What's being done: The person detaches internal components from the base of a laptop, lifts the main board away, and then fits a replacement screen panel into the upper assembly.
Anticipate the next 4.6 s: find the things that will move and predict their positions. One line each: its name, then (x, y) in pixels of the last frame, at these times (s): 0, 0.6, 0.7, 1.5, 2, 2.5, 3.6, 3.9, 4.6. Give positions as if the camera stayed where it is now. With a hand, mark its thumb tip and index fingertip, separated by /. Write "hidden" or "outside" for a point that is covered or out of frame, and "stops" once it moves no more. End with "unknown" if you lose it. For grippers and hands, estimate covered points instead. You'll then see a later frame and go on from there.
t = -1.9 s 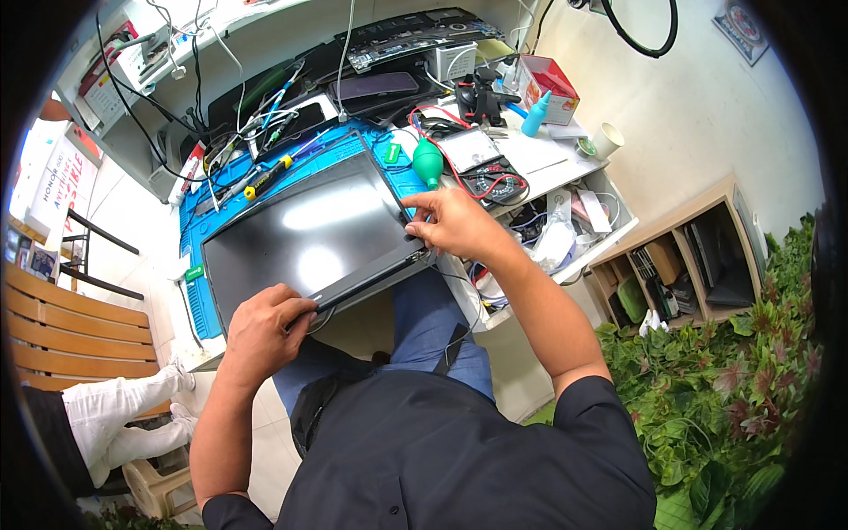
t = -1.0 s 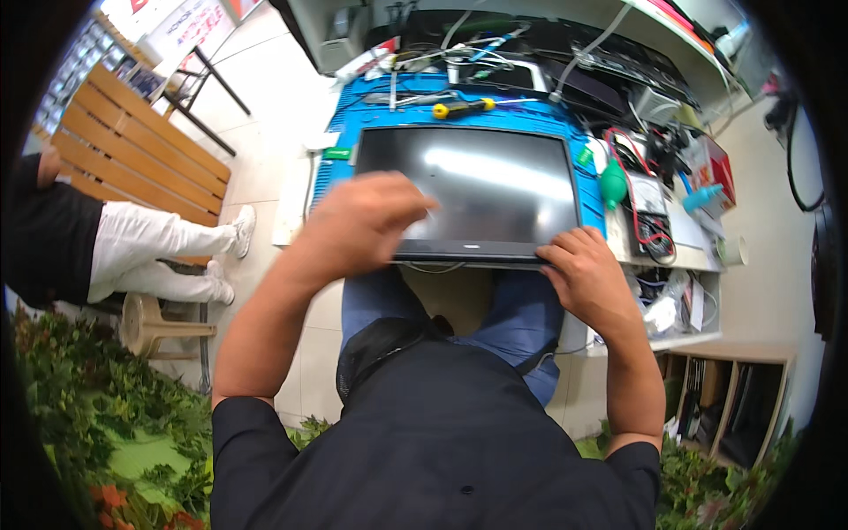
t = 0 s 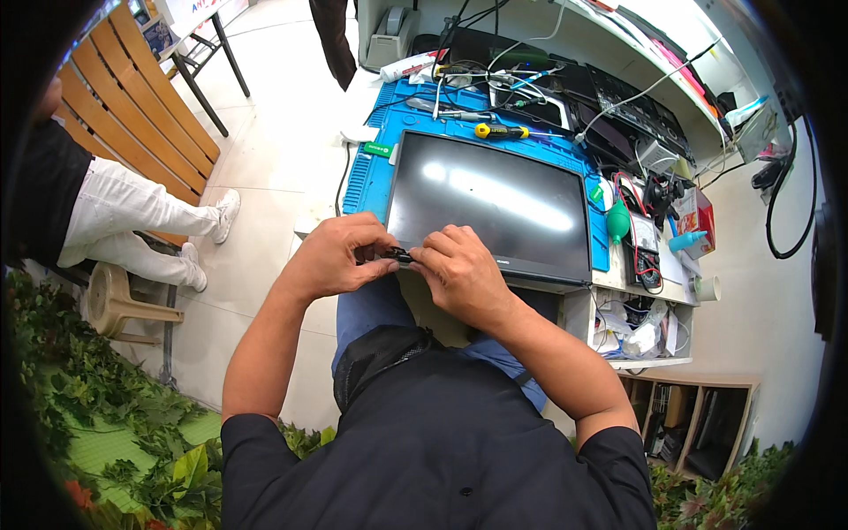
left hand: (391, 267)/(394, 251) (390, 260)/(389, 250) (387, 262)/(388, 251) (394, 270)/(397, 251) (394, 268)/(398, 252) (391, 267)/(394, 251) (380, 247)/(384, 256) (381, 250)/(382, 257) (377, 249)/(377, 259)

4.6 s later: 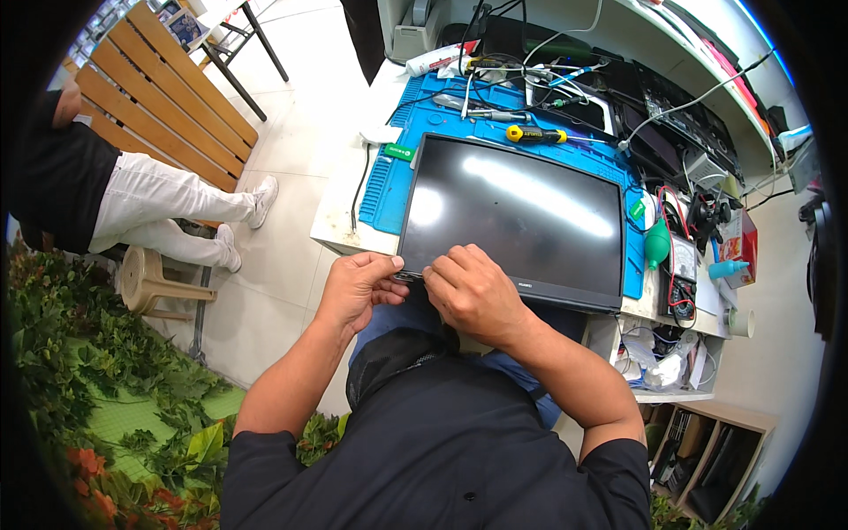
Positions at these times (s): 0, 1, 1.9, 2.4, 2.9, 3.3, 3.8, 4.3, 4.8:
black laptop screen assembly: (514, 221) (507, 219) (502, 213) (497, 215) (495, 213) (491, 206) (491, 210) (489, 205) (488, 203)
left hand: (397, 257)/(397, 267) (409, 239)/(397, 250) (405, 247)/(404, 219) (407, 251)/(409, 215) (384, 255)/(386, 235) (401, 251)/(407, 249) (398, 235)/(396, 249) (393, 243)/(387, 254) (396, 292)/(397, 285)
right hand: (436, 287)/(439, 286) (426, 283)/(432, 250) (432, 281)/(434, 247) (433, 280)/(432, 246) (443, 278)/(436, 249) (444, 269)/(435, 239) (438, 274)/(430, 242) (444, 276)/(437, 253) (452, 283)/(441, 253)

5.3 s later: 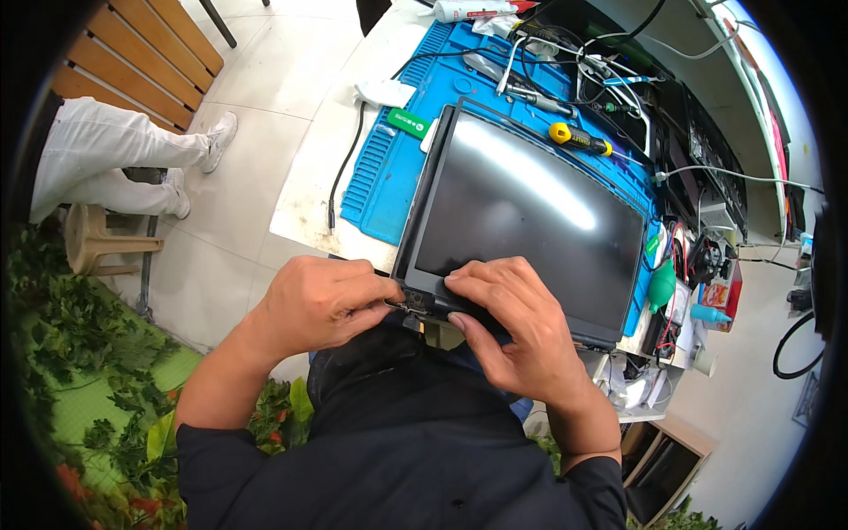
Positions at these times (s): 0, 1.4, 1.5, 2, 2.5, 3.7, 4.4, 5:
black laptop screen assembly: (522, 223) (529, 231) (530, 231) (530, 232) (532, 235) (532, 236) (532, 246) (531, 246)
left hand: (384, 306)/(393, 297) (394, 276)/(390, 287) (395, 277)/(391, 288) (393, 275)/(389, 293) (387, 269)/(385, 285) (387, 267)/(388, 275) (384, 281)/(383, 278) (385, 293)/(383, 279)
right hand: (462, 317)/(458, 282) (436, 319)/(422, 300) (436, 319)/(422, 300) (426, 318)/(417, 300) (425, 316)/(415, 297) (416, 316)/(411, 301) (414, 334)/(414, 318) (415, 334)/(415, 321)

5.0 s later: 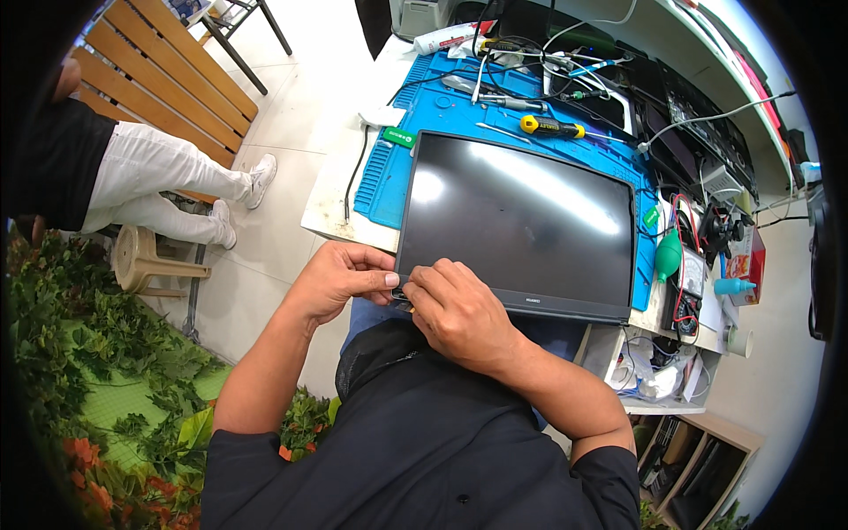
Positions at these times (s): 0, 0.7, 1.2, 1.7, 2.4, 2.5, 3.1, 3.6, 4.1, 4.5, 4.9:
black laptop screen assembly: (517, 224) (519, 225) (519, 227) (519, 230) (518, 234) (518, 233) (517, 236) (551, 245) (566, 250) (560, 242) (544, 236)
left hand: (395, 275)/(395, 267) (396, 266)/(396, 263) (397, 263)/(396, 263) (397, 259)/(398, 262) (401, 289)/(399, 289) (402, 296)/(401, 293) (387, 294)/(391, 275) (433, 288)/(429, 278) (440, 282)/(433, 271) (434, 271)/(429, 263) (413, 273)/(412, 276)
right hand: (418, 306)/(418, 294) (420, 307)/(416, 294) (418, 310)/(416, 297) (418, 318)/(418, 306) (424, 322)/(420, 311) (425, 321)/(421, 310) (429, 322)/(423, 310) (472, 317)/(467, 292) (478, 310)/(483, 271) (471, 300)/(478, 264) (450, 301)/(449, 276)

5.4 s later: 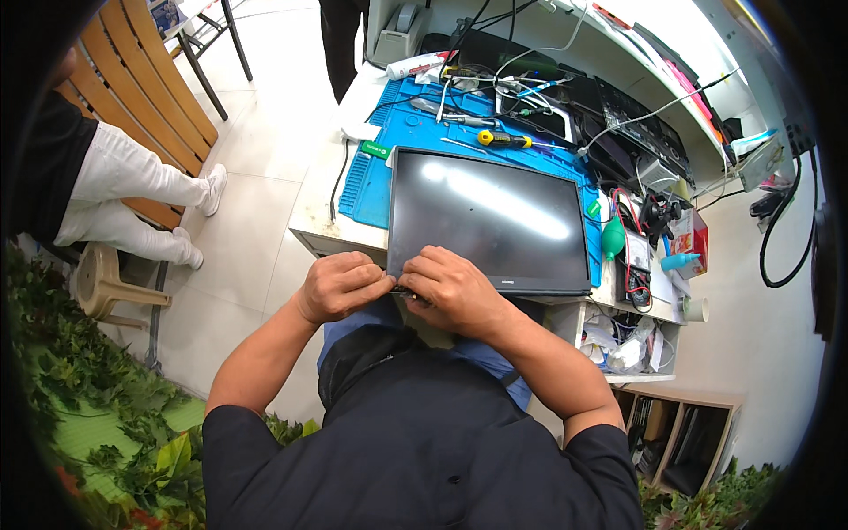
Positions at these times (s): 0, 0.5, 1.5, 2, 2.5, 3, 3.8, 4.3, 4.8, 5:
left hand: (379, 285)/(389, 280) (370, 274)/(375, 268) (376, 274)/(374, 282) (386, 269)/(376, 284) (385, 268)/(373, 282) (390, 262)/(375, 271) (375, 256)/(364, 256) (375, 255)/(365, 255) (381, 261)/(373, 261) (385, 260)/(375, 259)
right hand: (415, 301)/(406, 285) (414, 305)/(407, 279) (408, 295)/(406, 276) (404, 297)/(401, 273) (402, 303)/(403, 270) (419, 305)/(419, 272) (408, 297)/(410, 266) (407, 297)/(410, 264) (397, 228)/(383, 229) (400, 232)/(392, 232)

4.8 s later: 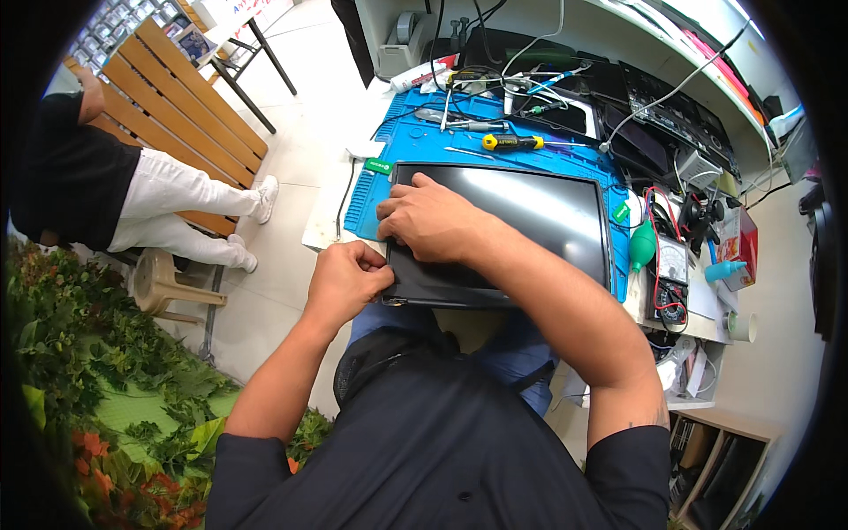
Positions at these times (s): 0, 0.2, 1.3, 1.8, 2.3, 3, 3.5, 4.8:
left hand: (388, 272)/(382, 272) (391, 271)/(384, 270) (391, 276)/(383, 278) (378, 263)/(380, 267) (385, 301)/(384, 289) (379, 130)/(386, 126) (458, 139)/(462, 131) (455, 110)/(452, 106)
right hand: (405, 240)/(393, 241) (406, 244)/(399, 245) (408, 256)/(400, 249) (413, 229)/(397, 221) (423, 227)/(407, 214) (487, 380)/(458, 362) (504, 365)/(472, 353) (467, 345)/(454, 336)

